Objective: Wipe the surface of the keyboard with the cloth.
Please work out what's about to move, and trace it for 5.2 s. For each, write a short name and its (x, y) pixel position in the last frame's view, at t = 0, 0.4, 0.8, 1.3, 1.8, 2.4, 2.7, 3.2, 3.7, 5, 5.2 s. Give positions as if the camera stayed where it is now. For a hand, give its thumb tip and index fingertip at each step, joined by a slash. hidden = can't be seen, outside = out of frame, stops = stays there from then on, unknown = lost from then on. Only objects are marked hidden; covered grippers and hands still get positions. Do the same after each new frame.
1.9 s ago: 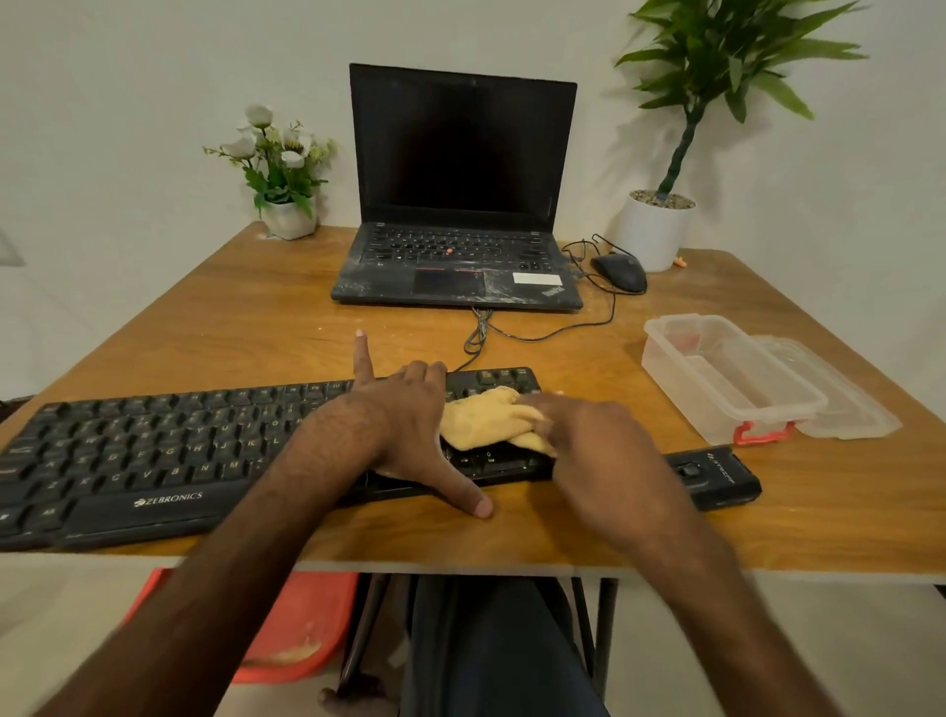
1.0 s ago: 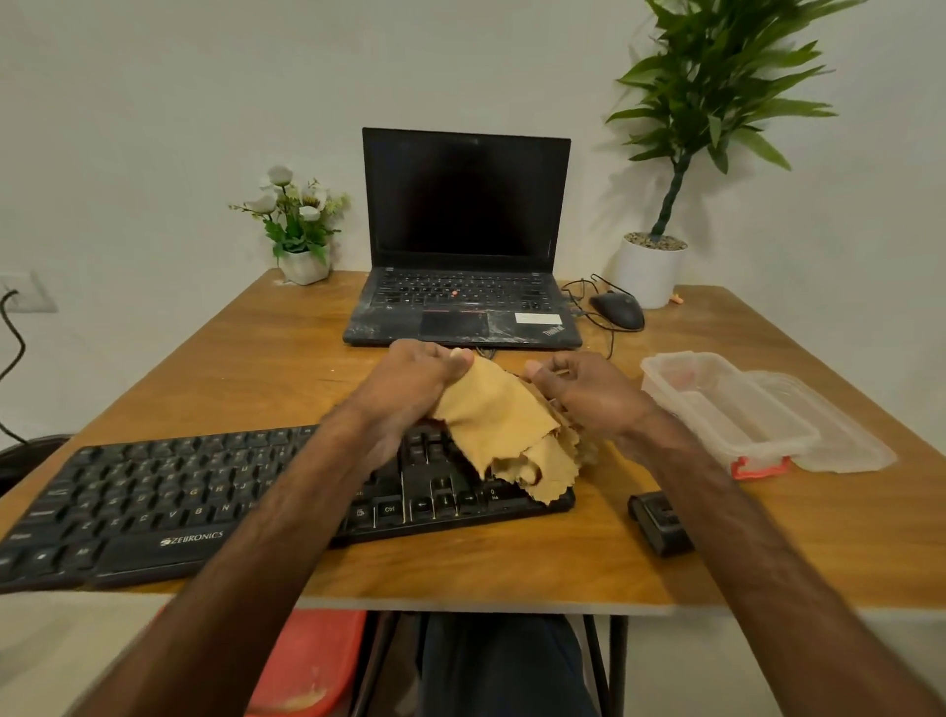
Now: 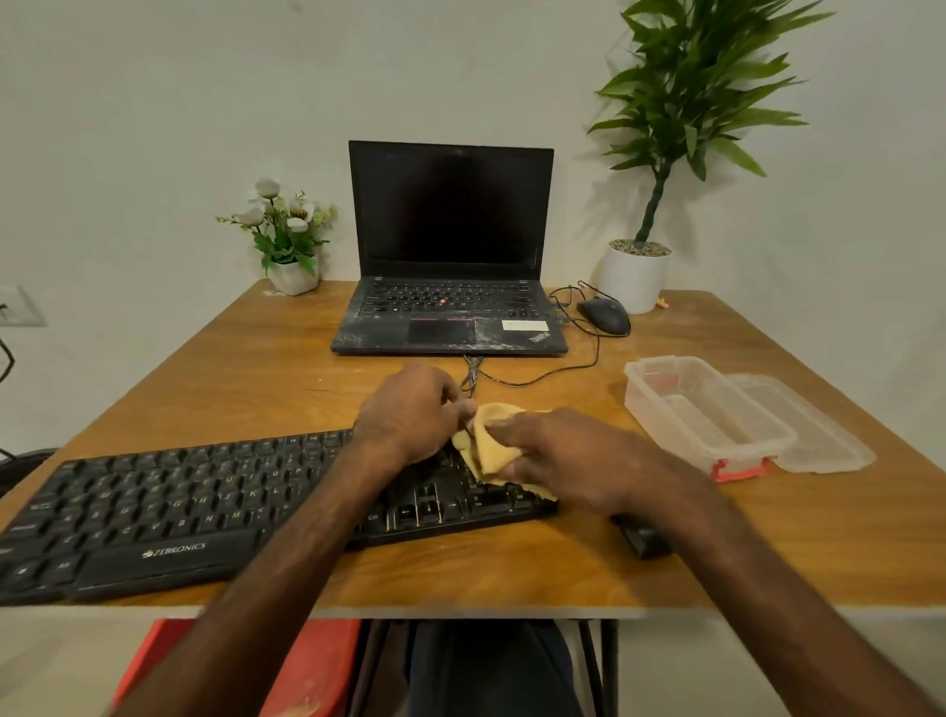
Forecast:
yellow cloth: (495, 442) (514, 452) (518, 390) (497, 436) (483, 449) (466, 440) (479, 517) (473, 424) (533, 423) (528, 483) (540, 512)
left hand: (478, 401)/(465, 405) (497, 418)/(467, 404) (515, 309)/(498, 298) (498, 554)/(468, 390) (492, 554)/(443, 419) (497, 550)/(445, 419) (493, 547)/(444, 417) (478, 559)/(438, 394) (474, 559)/(440, 413) stops
right hand: (500, 469)/(478, 439) (502, 427)/(493, 383) (525, 356)/(511, 346) (497, 431)/(489, 414) (488, 462)/(459, 418) (476, 448)/(450, 417) (494, 538)/(465, 487) (493, 434)/(464, 403) (552, 428)/(538, 408) (543, 514)/(528, 459) (491, 625)/(501, 560)

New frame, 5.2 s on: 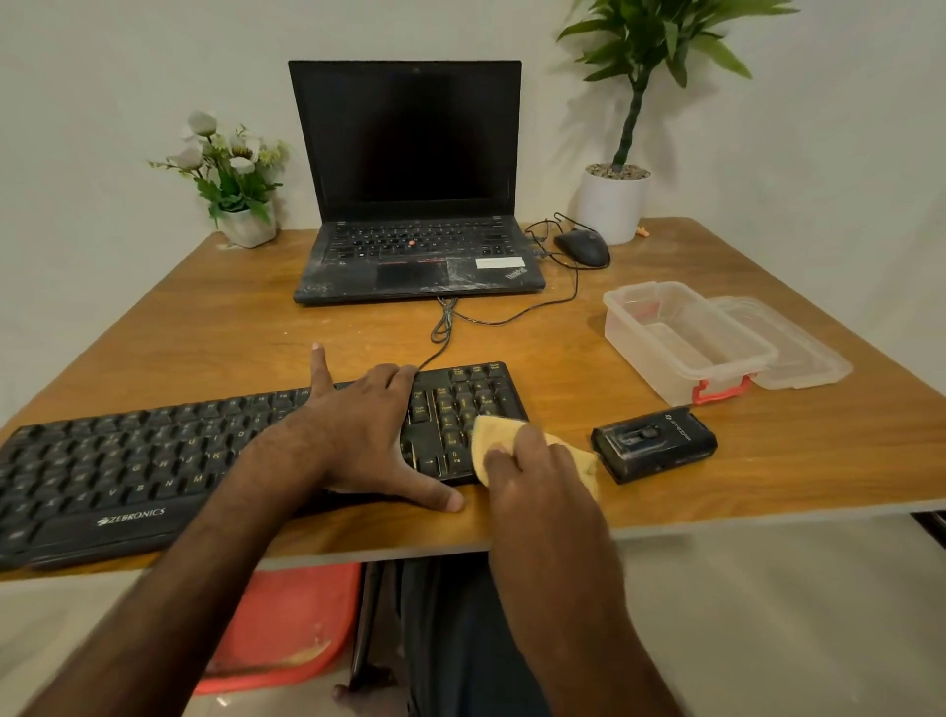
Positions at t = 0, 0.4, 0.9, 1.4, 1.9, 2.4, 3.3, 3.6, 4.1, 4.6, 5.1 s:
yellow cloth: (520, 446) (507, 442) (510, 432) (495, 408) (458, 432) (486, 424) (434, 420) (425, 412) (422, 405) (445, 402) (411, 383)
black keyboard: (259, 460) (259, 460) (259, 460) (256, 463) (282, 455) stops
left hand: (458, 498)/(413, 362) (457, 502)/(413, 359) (452, 500)/(411, 359) (419, 514)/(379, 344) (362, 519)/(312, 368) (362, 521)/(310, 370) (364, 524)/(310, 372) stops
right hand: (476, 558)/(483, 496) (468, 576)/(482, 511) (452, 452)/(455, 417) (461, 429)/(431, 373) (449, 543)/(412, 453) (499, 550)/(446, 448) (422, 476)/(362, 422) (436, 460)/(354, 415) (441, 446)/(358, 415) (462, 428)/(409, 399) (387, 429)/(342, 388)

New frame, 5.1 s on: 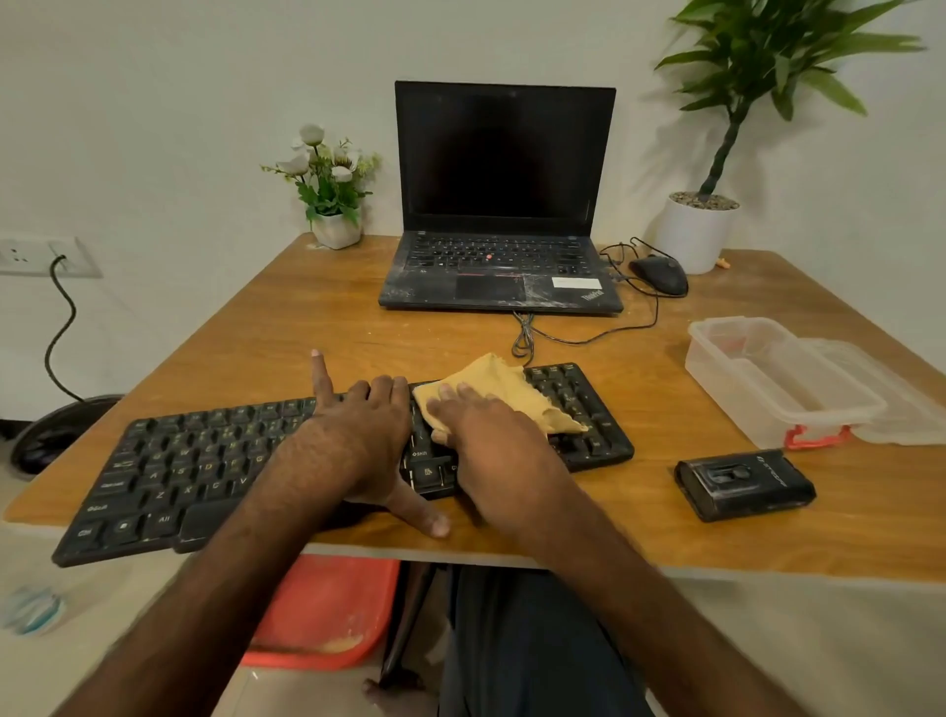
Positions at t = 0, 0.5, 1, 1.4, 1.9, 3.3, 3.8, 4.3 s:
yellow cloth: (497, 395) (458, 383) (515, 356) (505, 371) (522, 363) (539, 361) (590, 393) (508, 438)
black keyboard: (364, 454) (364, 455) (356, 454) (360, 452) (360, 452) (352, 458) (410, 444) (409, 442)
left hand: (439, 531)/(398, 374) (442, 532)/(399, 376) (441, 531)/(396, 375) (442, 530)/(396, 375) (444, 527)/(396, 373) (446, 527)/(393, 375) (495, 492)/(420, 359) (487, 480)/(419, 363)
right hand: (471, 436)/(430, 392) (460, 400)/(432, 369) (541, 367)/(522, 350) (526, 402)/(492, 365) (553, 382)/(508, 350) (570, 369)/(526, 344) (595, 332)/(584, 321) (539, 545)/(499, 471)

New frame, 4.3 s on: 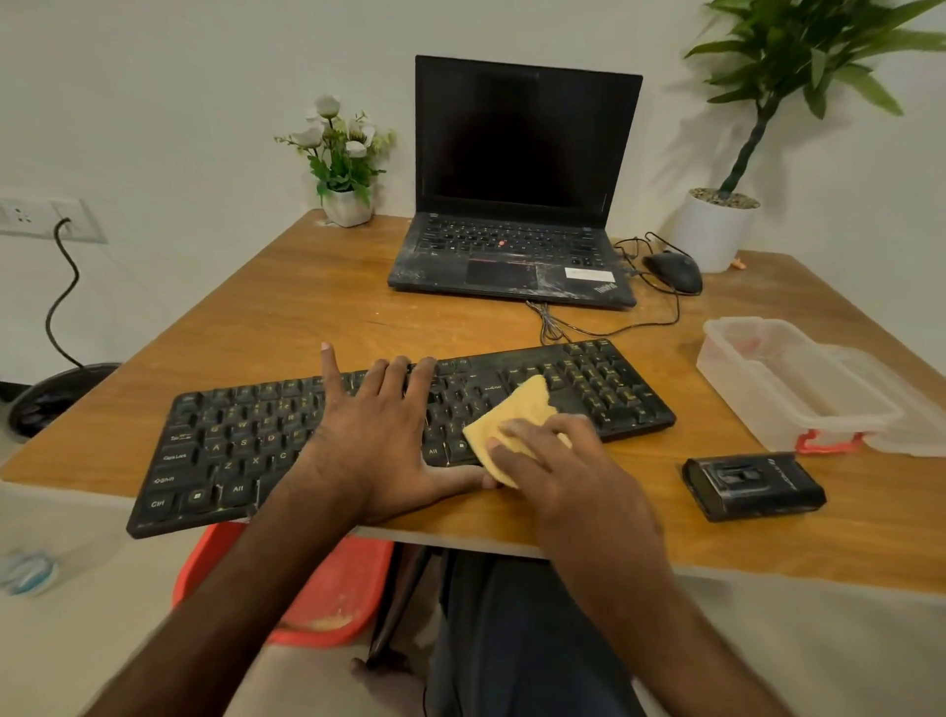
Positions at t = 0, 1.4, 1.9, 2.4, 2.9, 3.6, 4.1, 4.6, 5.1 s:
yellow cloth: (514, 426) (537, 433) (529, 429) (525, 428) (536, 425) (521, 401) (480, 416) (491, 405) (502, 390)
left hand: (492, 467)/(427, 346) (491, 488)/(434, 343) (493, 486)/(435, 348) (488, 473)/(432, 349) stops
right hand: (539, 535)/(504, 459) (550, 489)/(501, 433) (554, 504)/(517, 444) (532, 513)/(508, 450) (536, 513)/(508, 451) (528, 415)/(490, 359) (505, 462)/(449, 418) (505, 435)/(455, 384) (508, 428)/(476, 364)

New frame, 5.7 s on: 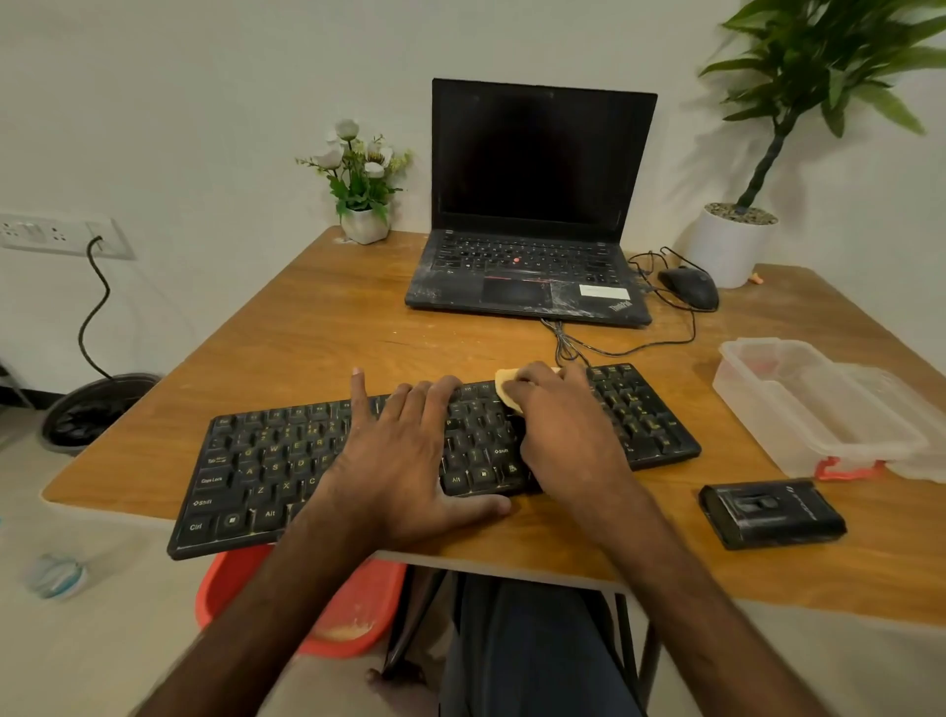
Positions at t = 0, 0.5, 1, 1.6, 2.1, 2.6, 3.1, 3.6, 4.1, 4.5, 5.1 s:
yellow cloth: (514, 386) (518, 403) (432, 395) (483, 382) (526, 381) (471, 387) (489, 387) (519, 369) (474, 375) (496, 375) (442, 371)
black keyboard: (440, 449) (443, 449) (444, 446) (442, 447) (442, 446) (443, 445) (447, 442) (482, 425) (493, 421) (495, 424) (517, 419)
left hand: (511, 498)/(453, 373) (497, 503)/(441, 368) (478, 514)/(423, 359) (478, 512)/(419, 377) (478, 499)/(417, 384) (484, 497)/(421, 381) (493, 496)/(430, 387) (461, 454)/(409, 350) (362, 523)/(322, 370) (363, 529)/(328, 369) (399, 518)/(346, 367)
right hand: (521, 411)/(502, 364) (526, 429)/(502, 377) (444, 411)/(417, 384) (490, 380)/(467, 363) (544, 394)/(515, 369) (481, 398)/(454, 370) (503, 403)/(469, 370) (535, 390)/(509, 335) (489, 382)/(459, 350) (519, 382)/(481, 357) (458, 378)/(429, 340)

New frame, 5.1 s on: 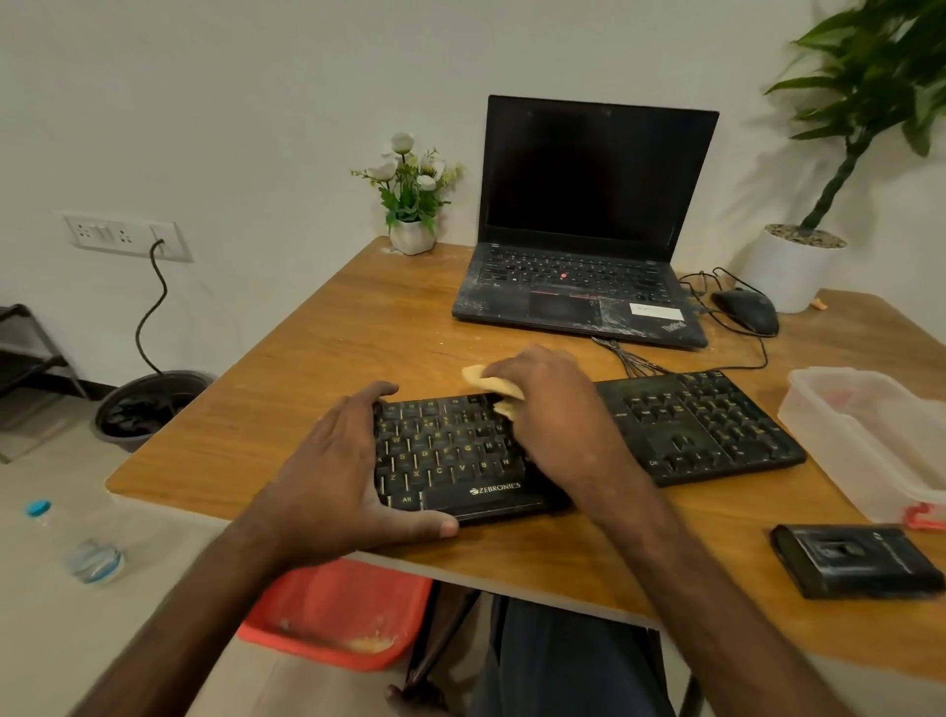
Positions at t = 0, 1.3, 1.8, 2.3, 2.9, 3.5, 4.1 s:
yellow cloth: (495, 386) (507, 392) (511, 390) (539, 383) (568, 400) (408, 400) (404, 401)
left hand: (453, 536)/(401, 376) (456, 531)/(403, 388) (455, 530)/(400, 387) (454, 530)/(403, 393) (408, 552)/(377, 378) (439, 541)/(389, 386) (424, 539)/(378, 388)
right hand: (511, 393)/(483, 353) (518, 409)/(492, 376) (531, 408)/(498, 379) (558, 393)/(528, 375) (554, 393)/(531, 375) (423, 421)/(388, 390) (423, 420)/(392, 395)

